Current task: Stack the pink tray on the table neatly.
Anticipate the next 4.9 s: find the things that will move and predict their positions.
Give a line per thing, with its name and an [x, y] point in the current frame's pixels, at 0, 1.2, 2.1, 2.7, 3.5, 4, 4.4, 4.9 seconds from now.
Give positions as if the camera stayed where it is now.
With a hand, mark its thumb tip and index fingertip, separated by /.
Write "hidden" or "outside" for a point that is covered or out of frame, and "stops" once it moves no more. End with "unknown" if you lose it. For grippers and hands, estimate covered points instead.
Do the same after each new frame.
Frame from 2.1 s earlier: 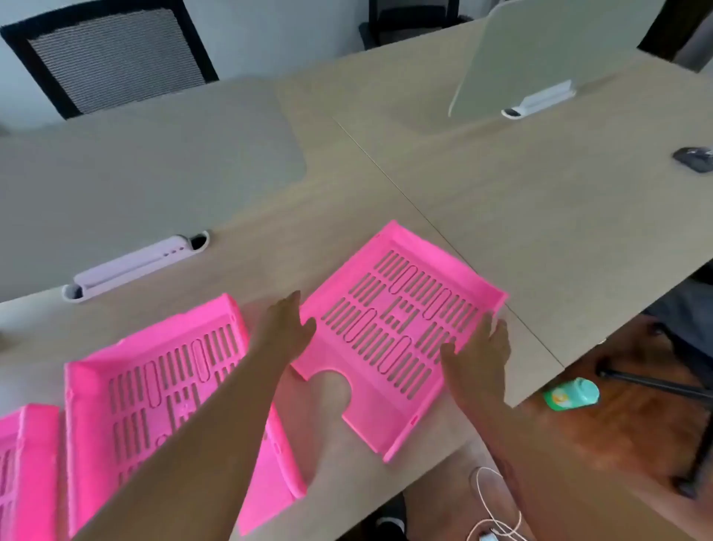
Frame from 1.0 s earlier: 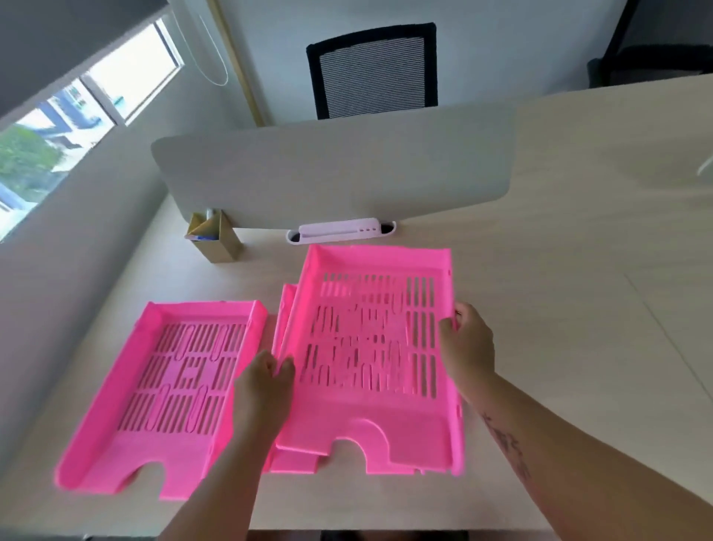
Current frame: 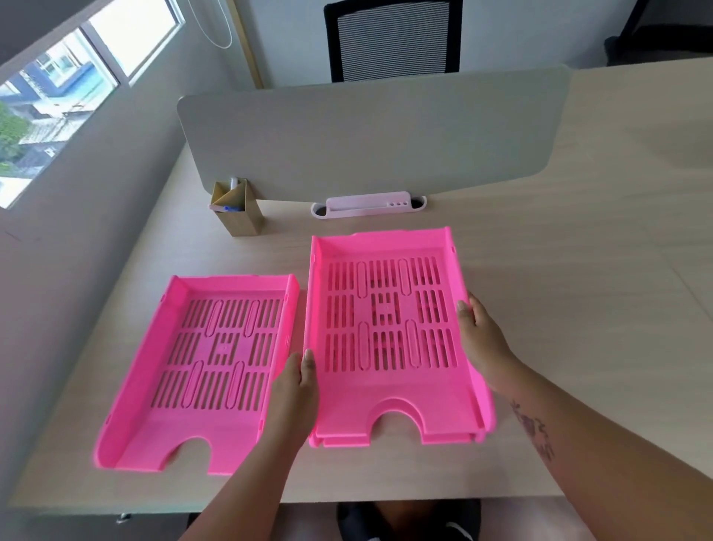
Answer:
pink plastic letter tray: [388, 329] [390, 328] [390, 328] [390, 328] [390, 328] [391, 331] [389, 323] [394, 313]
pink plastic letter tray: [212, 368] [224, 367] [240, 290] [388, 310] [386, 305] [390, 306] [389, 297] [387, 264]
left hand: [311, 352]/[322, 367] [126, 409]/[119, 400] [113, 322]/[119, 336] [291, 335]/[297, 354] [306, 348]/[310, 344] [316, 393]/[321, 380] [316, 375]/[327, 371] [308, 333]/[325, 335]
right hand: [460, 300]/[461, 288] [248, 362]/[265, 321] [298, 289]/[310, 268] [480, 312]/[463, 291] [470, 310]/[468, 287] [471, 378]/[468, 366] [462, 365]/[452, 369] [478, 317]/[461, 322]

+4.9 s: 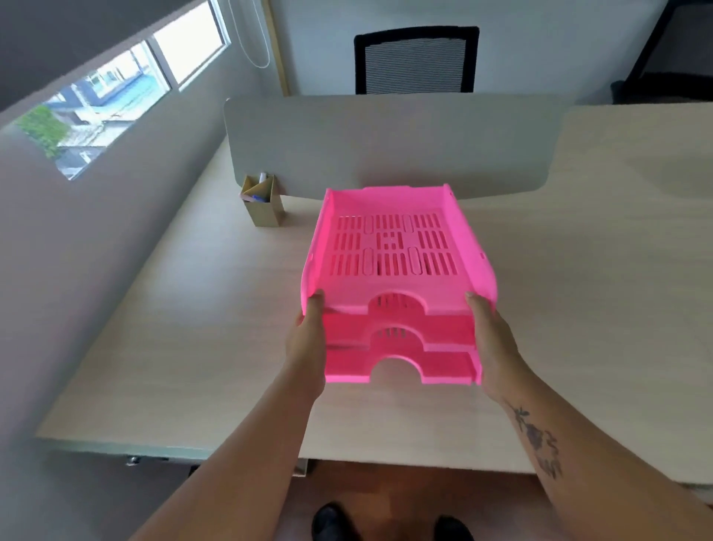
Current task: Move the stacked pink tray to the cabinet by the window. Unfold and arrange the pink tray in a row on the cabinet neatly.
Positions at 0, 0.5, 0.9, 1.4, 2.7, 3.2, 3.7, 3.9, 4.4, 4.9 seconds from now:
pink plastic letter tray: [396, 292] [317, 272] outside hidden hidden hidden hidden hidden hidden hidden
pink plastic letter tray: [396, 323] [331, 307] [77, 454] hidden hidden hidden hidden hidden hidden hidden
pink plastic letter tray: [393, 251] [292, 215] outside hidden hidden hidden hidden hidden hidden hidden
left hand: [320, 291]/[333, 303] [209, 302]/[245, 312] outside unknown
right hand: [468, 293]/[454, 303] [408, 221]/[385, 244] [92, 315]/[104, 346] unknown

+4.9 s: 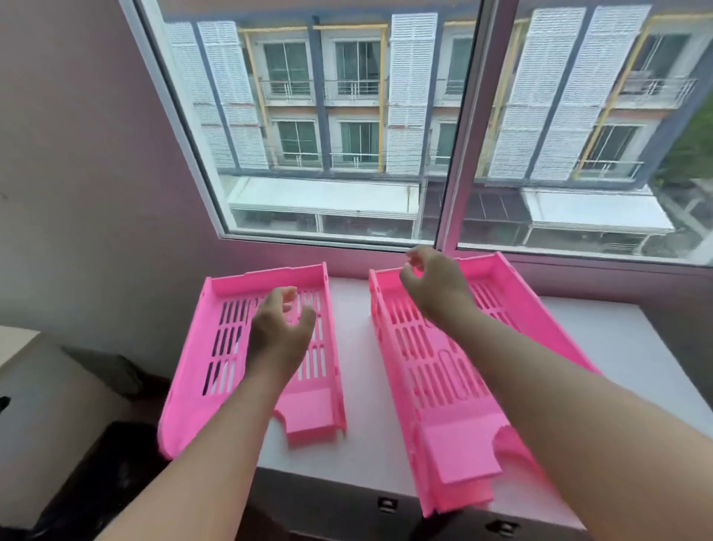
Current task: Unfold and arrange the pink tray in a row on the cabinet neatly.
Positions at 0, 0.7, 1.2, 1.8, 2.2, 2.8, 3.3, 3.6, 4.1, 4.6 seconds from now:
pink plastic letter tray: [468, 363] [468, 355] [445, 336] [562, 361] [643, 391] [630, 400] [620, 393] [595, 372] [590, 366] [604, 364]
pink plastic letter tray: [466, 393] [466, 393] [466, 393] [466, 393] [466, 393] [466, 393] [431, 362] [433, 349] [425, 346] [449, 346]
left hand: [307, 305]/[297, 292] [389, 353]/[388, 341] [371, 311]/[384, 313] [475, 309]/[479, 316] [549, 343]/[549, 335] [555, 341]/[548, 333] [501, 376]/[487, 347] [501, 367]/[491, 336] [498, 357]/[485, 330] [566, 403]/[517, 356]
right hand: [406, 264]/[407, 256] [553, 346]/[539, 330] [534, 342]/[522, 324] [693, 385]/[676, 360] outside [710, 398]/outside [614, 391]/[613, 358] [585, 369]/[584, 337] [576, 358]/[576, 329] [606, 412]/[600, 373]

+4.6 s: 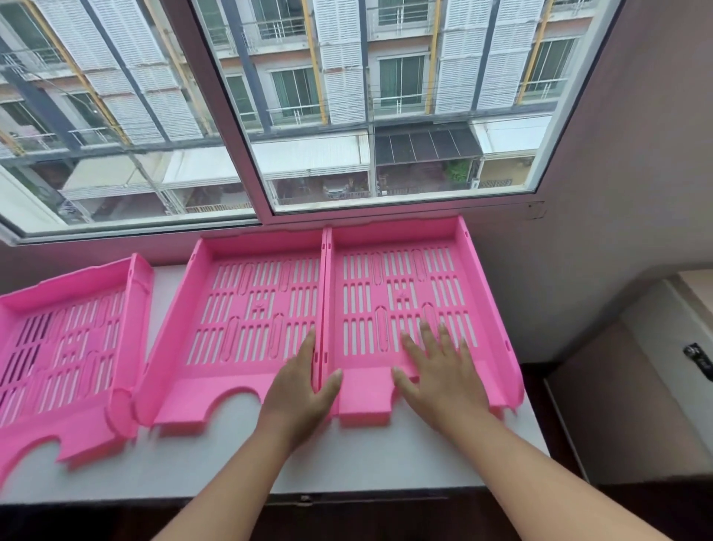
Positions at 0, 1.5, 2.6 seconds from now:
pink plastic letter tray: [407, 315] [391, 314] [391, 314]
pink plastic letter tray: [61, 359] [65, 361] [100, 336]
left hand: [343, 368]/[313, 325] [133, 370]/[136, 339] [160, 385]/[145, 337]
right hand: [394, 366]/[404, 324] [225, 366]/[253, 326] [316, 365]/[331, 321]

